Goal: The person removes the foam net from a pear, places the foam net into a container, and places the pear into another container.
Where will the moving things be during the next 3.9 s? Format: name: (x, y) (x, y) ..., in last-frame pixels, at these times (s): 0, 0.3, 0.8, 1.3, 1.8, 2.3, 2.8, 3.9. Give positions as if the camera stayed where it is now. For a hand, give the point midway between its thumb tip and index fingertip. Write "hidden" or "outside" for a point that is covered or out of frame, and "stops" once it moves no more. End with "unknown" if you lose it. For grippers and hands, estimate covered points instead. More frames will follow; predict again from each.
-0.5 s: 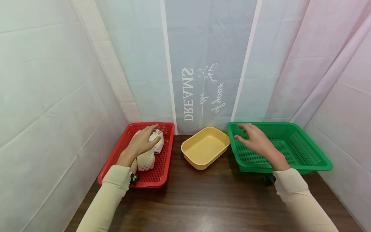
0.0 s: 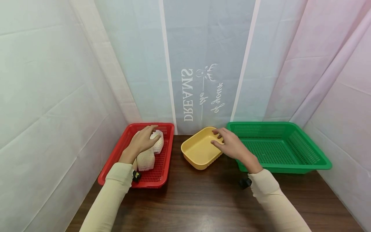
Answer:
right hand: (215, 138) (206, 141) (196, 145) (186, 147) (178, 150) (174, 152) (172, 153) (170, 155)

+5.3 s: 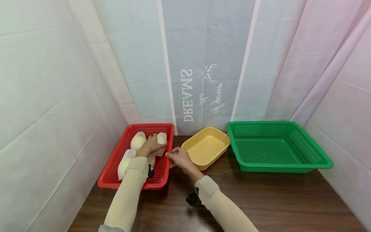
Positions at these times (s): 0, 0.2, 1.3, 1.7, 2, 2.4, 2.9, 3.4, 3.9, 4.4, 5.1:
yellow-green pear: (161, 142) (161, 142) (160, 137) (160, 135) (161, 134) (163, 133) (165, 130) (169, 129) (173, 129) (178, 130) (184, 132)
white foam net: (161, 143) (161, 143) (160, 139) (161, 137) (161, 136) (163, 135) (165, 132) (169, 131) (173, 131) (178, 132) (184, 134)
left hand: (162, 140) (161, 140) (162, 136) (163, 134) (163, 132) (165, 131) (169, 129) (173, 128) (178, 129) (182, 129) (188, 131)
right hand: (170, 155) (169, 155) (169, 155) (169, 155) (170, 154) (173, 152) (178, 145) (181, 141) (184, 137) (186, 136) (193, 136)

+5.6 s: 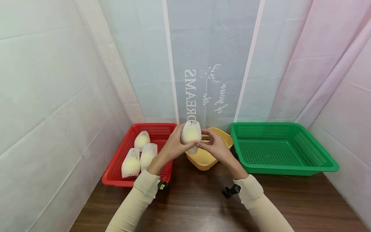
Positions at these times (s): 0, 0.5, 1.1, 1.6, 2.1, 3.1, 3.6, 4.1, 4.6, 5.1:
yellow-green pear: (191, 134) (195, 137) (200, 140) (202, 144) (205, 150) (209, 164) (209, 168) (209, 171) (210, 175) (211, 178)
white foam net: (191, 136) (195, 139) (200, 142) (202, 146) (205, 151) (209, 165) (209, 169) (209, 172) (210, 176) (211, 178)
left hand: (196, 133) (198, 136) (203, 140) (205, 145) (208, 150) (213, 165) (213, 169) (214, 171) (215, 177) (216, 179)
right hand: (200, 137) (203, 140) (209, 143) (212, 147) (215, 153) (218, 168) (218, 171) (219, 174) (220, 179) (221, 182)

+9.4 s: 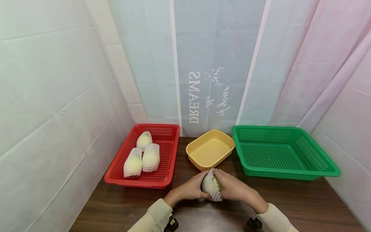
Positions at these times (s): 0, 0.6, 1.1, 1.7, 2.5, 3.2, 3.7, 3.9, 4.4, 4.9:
yellow-green pear: (213, 185) (213, 184) (214, 182) (215, 179) (218, 172) (221, 164) (225, 155) (226, 151) (232, 146) (236, 141)
white foam net: (211, 186) (211, 185) (212, 184) (212, 183) (212, 182) (213, 180) stops
right hand: (218, 186) (218, 185) (219, 182) (217, 179) (218, 173) (222, 164) (226, 155) (228, 151) (234, 146) (238, 141)

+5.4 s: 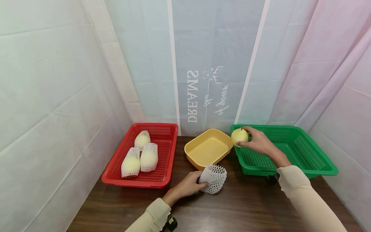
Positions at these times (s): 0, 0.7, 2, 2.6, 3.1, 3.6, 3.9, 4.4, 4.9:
yellow-green pear: (240, 137) (244, 135) (246, 132) (246, 133) (246, 136) (245, 135) (244, 136) (244, 137) (243, 140)
right hand: (242, 136) (248, 132) (250, 129) (250, 131) (249, 133) (249, 133) (248, 134) (247, 136) (247, 139)

